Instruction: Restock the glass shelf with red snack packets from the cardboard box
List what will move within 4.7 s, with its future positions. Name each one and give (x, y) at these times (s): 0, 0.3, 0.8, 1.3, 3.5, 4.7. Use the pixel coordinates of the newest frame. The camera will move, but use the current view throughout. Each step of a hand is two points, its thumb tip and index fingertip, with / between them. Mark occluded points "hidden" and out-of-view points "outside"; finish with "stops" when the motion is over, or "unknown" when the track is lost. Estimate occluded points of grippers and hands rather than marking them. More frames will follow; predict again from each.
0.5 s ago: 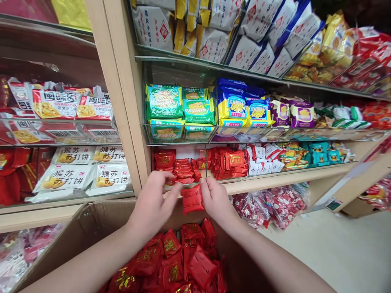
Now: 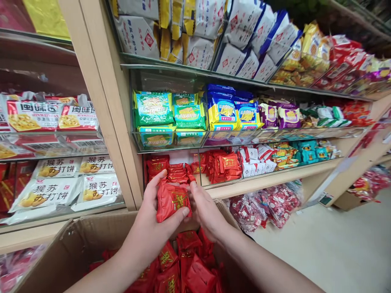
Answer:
red snack packet with gold print: (173, 202) (176, 200) (181, 203) (175, 226) (158, 172) (158, 172)
left hand: (185, 205)/(165, 172) (174, 192)/(174, 185) (170, 193)/(169, 204) (188, 214)/(184, 202) unknown
right hand: (191, 183)/(183, 192) (190, 187)/(183, 201) (198, 186)/(193, 196) (180, 207)/(182, 207) (179, 258)/(180, 256) (196, 185)/(191, 198)

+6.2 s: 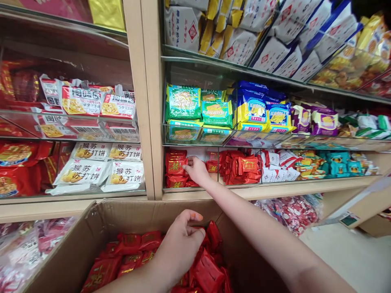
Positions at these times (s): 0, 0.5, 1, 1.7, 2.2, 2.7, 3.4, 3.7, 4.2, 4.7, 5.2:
red snack packet with gold print: hidden hidden hidden (200, 201) (204, 208) (202, 216) (180, 168) stops
red snack packet with gold print: (208, 273) (208, 273) (208, 273) (208, 273) (208, 273) (208, 273) (208, 273) (208, 273) (208, 273) (208, 282) (210, 217)
left hand: (205, 231)/(203, 220) outside outside/(191, 291) (191, 189)/(190, 198) (195, 193)/(193, 204) (194, 196)/(191, 198) (215, 264)/(222, 255) outside outside unknown
right hand: (184, 166)/(185, 161) (184, 169)/(186, 162) (196, 206)/(195, 209) (213, 187)/(207, 197) (217, 193)/(214, 206) (210, 207)/(206, 207) (180, 168)/(181, 161) (181, 168)/(182, 164) (192, 172)/(190, 168) outside/(203, 263) (214, 214)/(218, 208)

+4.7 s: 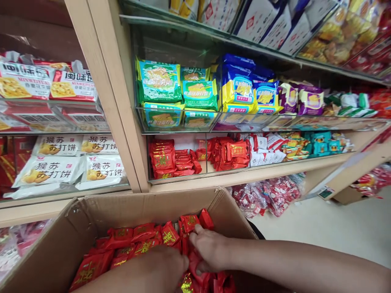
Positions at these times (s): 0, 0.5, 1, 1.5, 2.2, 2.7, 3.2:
red snack packet with gold print: (199, 265) (196, 206) (199, 201) (196, 200) (199, 217) (191, 200) (192, 202)
right hand: (201, 277)/(194, 248) (199, 203)/(203, 196) (206, 180)/(208, 189) (211, 177)/(209, 189) (203, 238)/(214, 234) (196, 206)/(198, 193) (193, 193)/(184, 177)

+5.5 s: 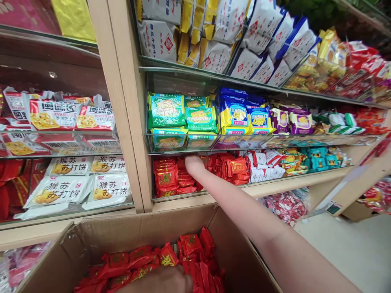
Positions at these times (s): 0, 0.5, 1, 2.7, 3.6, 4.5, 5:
red snack packet with gold print: hidden hidden hidden (190, 211) (186, 163) (181, 165) (182, 164)
right hand: (183, 164)/(186, 161) (184, 195)/(186, 193) outside (205, 190)/(198, 198) (193, 165)/(189, 160) (184, 167)/(182, 159) (191, 163)/(185, 160)

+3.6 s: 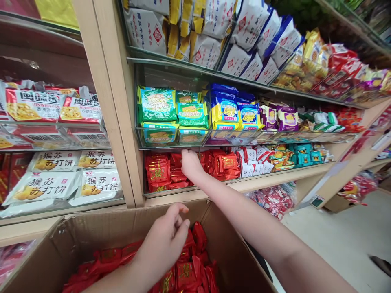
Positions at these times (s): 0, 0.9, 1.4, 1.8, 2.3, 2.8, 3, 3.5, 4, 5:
red snack packet with gold print: hidden hidden hidden hidden hidden (185, 215) (191, 211) (179, 208) (186, 214) (182, 203)
left hand: (189, 219)/(189, 215) (191, 243)/(196, 243) (187, 272)/(193, 273) outside (169, 292)/(173, 284) (189, 218)/(183, 213) (190, 210)/(182, 206) (168, 191)/(167, 203) (173, 194)/(173, 205) (170, 199)/(164, 196)
right hand: (185, 161)/(181, 156) (176, 164)/(174, 156) (183, 159)/(178, 156) (180, 277)/(180, 260) outside (187, 214)/(188, 210) (198, 193)/(195, 208) (192, 194)/(190, 203) (201, 196)/(201, 209) (188, 204)/(186, 196)

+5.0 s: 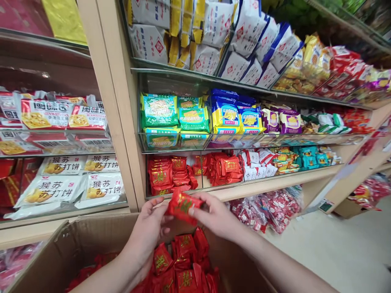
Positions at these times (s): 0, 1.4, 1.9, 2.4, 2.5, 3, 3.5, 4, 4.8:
red snack packet with gold print: (184, 207) (180, 165) (180, 165) (180, 165) (180, 165) (180, 165) (180, 165) (180, 165) hidden
red snack packet with gold print: hidden hidden hidden (185, 246) (189, 240) (187, 221) (187, 222) (185, 234) (183, 166)
right hand: (190, 208)/(188, 200) (179, 191)/(175, 185) outside/(184, 284) (180, 226)/(175, 236) (187, 212)/(179, 221) (193, 199)/(192, 204) (202, 190)/(197, 208) (188, 214)/(188, 214) (193, 170)/(188, 161)

